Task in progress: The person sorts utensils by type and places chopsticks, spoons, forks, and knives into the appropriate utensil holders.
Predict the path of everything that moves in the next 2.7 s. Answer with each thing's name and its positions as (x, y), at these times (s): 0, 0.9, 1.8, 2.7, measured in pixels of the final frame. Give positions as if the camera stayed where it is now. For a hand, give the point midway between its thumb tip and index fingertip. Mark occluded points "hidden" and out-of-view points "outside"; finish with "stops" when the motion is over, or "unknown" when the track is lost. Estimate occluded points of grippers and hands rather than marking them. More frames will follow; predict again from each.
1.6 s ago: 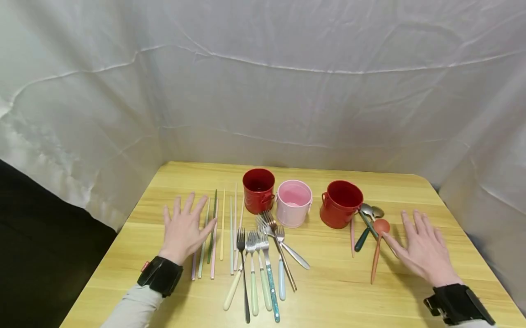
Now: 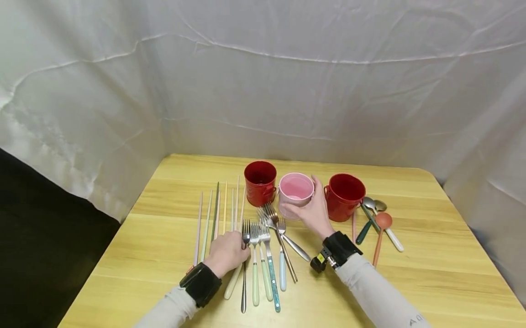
black fork: (245, 265) (241, 260) (261, 189) (294, 167)
left hand: (246, 253) (244, 245) (265, 179) (296, 166)

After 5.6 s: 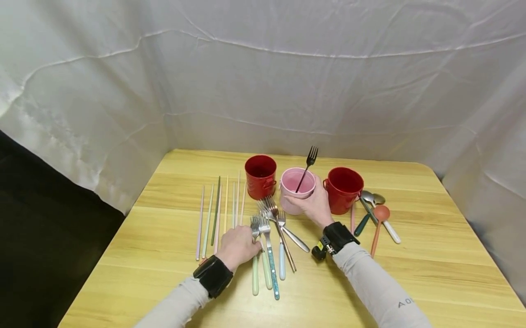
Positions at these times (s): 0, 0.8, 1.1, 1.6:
fork with pale green handle: (255, 256) (253, 231) (258, 212) (269, 182)
left hand: (256, 246) (256, 221) (263, 204) (271, 178)

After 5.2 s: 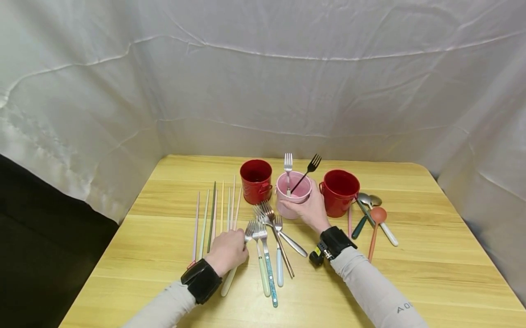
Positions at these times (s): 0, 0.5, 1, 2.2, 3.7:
fork with cream handle: (235, 264) (235, 265) (233, 262) (252, 212) (300, 165)
left hand: (244, 248) (246, 251) (241, 248) (258, 202) (302, 159)

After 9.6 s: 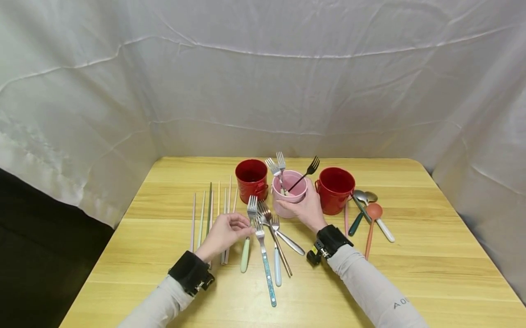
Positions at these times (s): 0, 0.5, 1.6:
fork with pale green handle: (248, 234) (254, 217) (282, 155)
left hand: (254, 229) (259, 217) (285, 154)

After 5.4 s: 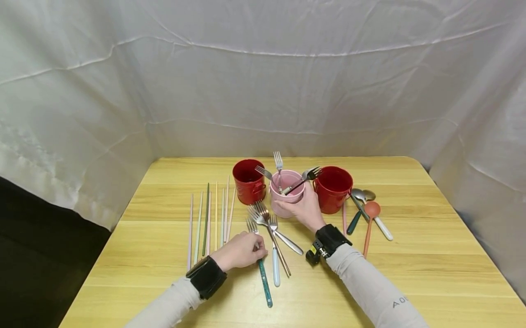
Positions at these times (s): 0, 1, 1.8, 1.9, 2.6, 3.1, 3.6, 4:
fork with teal handle: (261, 261) (257, 260) (253, 258) (252, 256) (247, 235) (249, 214) (255, 186) (264, 162)
left hand: (266, 254) (262, 252) (257, 251) (256, 248) (251, 228) (252, 210) (259, 187) (268, 166)

